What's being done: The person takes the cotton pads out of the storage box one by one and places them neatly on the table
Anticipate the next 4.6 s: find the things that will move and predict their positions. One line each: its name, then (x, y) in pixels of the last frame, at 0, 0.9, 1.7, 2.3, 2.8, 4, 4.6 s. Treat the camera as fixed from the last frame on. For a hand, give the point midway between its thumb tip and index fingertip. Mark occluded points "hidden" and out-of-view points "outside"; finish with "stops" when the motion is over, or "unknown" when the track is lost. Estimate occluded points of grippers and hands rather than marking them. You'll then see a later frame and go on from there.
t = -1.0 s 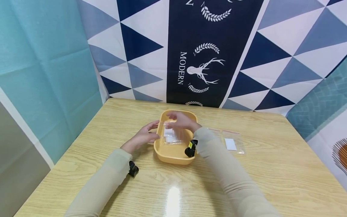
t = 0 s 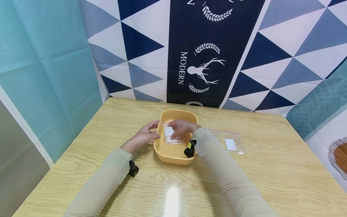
white cotton pad in clear zip bag: (169, 131) (169, 130) (171, 123) (173, 120) (179, 123) (205, 134) (219, 137)
right hand: (175, 132) (176, 132) (178, 125) (180, 122) (185, 126) (209, 136) (223, 139)

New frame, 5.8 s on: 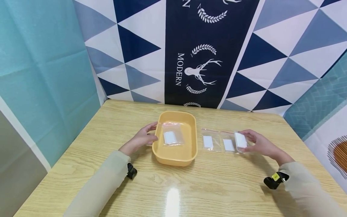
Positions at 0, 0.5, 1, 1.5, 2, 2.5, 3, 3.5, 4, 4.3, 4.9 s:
white cotton pad in clear zip bag: (241, 140) (249, 144) (247, 146) stops
right hand: (246, 142) (255, 145) (254, 147) (255, 148) (256, 139) (253, 130) (244, 126) (234, 124) (224, 121) (219, 119) (210, 117)

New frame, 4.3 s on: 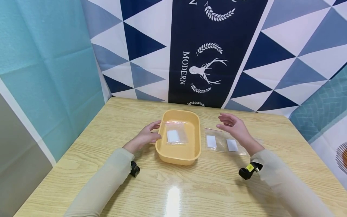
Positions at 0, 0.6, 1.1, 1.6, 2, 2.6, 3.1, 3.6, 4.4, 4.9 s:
right hand: (224, 119) (215, 117) (207, 114) (198, 110) (190, 107) (183, 105) (177, 114) (176, 127) (177, 135) (178, 133)

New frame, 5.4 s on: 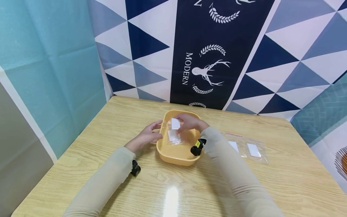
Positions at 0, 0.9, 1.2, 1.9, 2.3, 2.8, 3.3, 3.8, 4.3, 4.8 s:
white cotton pad in clear zip bag: (176, 124) (180, 119) (183, 122) (196, 131) (207, 137) (213, 148) (218, 164) (220, 172) (216, 173) (216, 174)
right hand: (181, 126) (184, 121) (187, 124) (200, 132) (209, 138) (215, 150) (221, 164) (223, 174) (219, 174) (220, 171)

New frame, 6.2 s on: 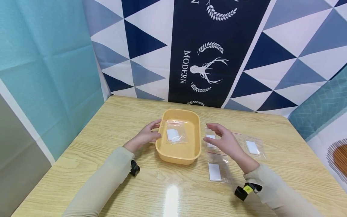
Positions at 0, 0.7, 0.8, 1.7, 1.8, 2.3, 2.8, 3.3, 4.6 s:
white cotton pad in clear zip bag: (172, 134) (172, 134) (172, 134) (172, 134) (172, 134) (172, 134) (172, 134) (172, 134) (171, 127)
right hand: (211, 131) (199, 120) (197, 118) (184, 109) (183, 108) (180, 106) (175, 117) (176, 130) (178, 129)

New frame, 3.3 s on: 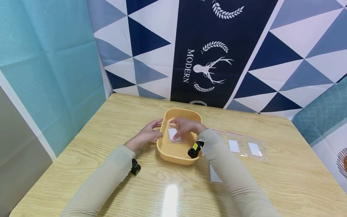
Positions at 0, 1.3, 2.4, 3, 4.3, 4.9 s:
white cotton pad in clear zip bag: (173, 134) (173, 127) (181, 116) (193, 124) (228, 148) (247, 164)
right hand: (177, 130) (180, 129) (186, 118) (196, 125) (232, 149) (249, 163)

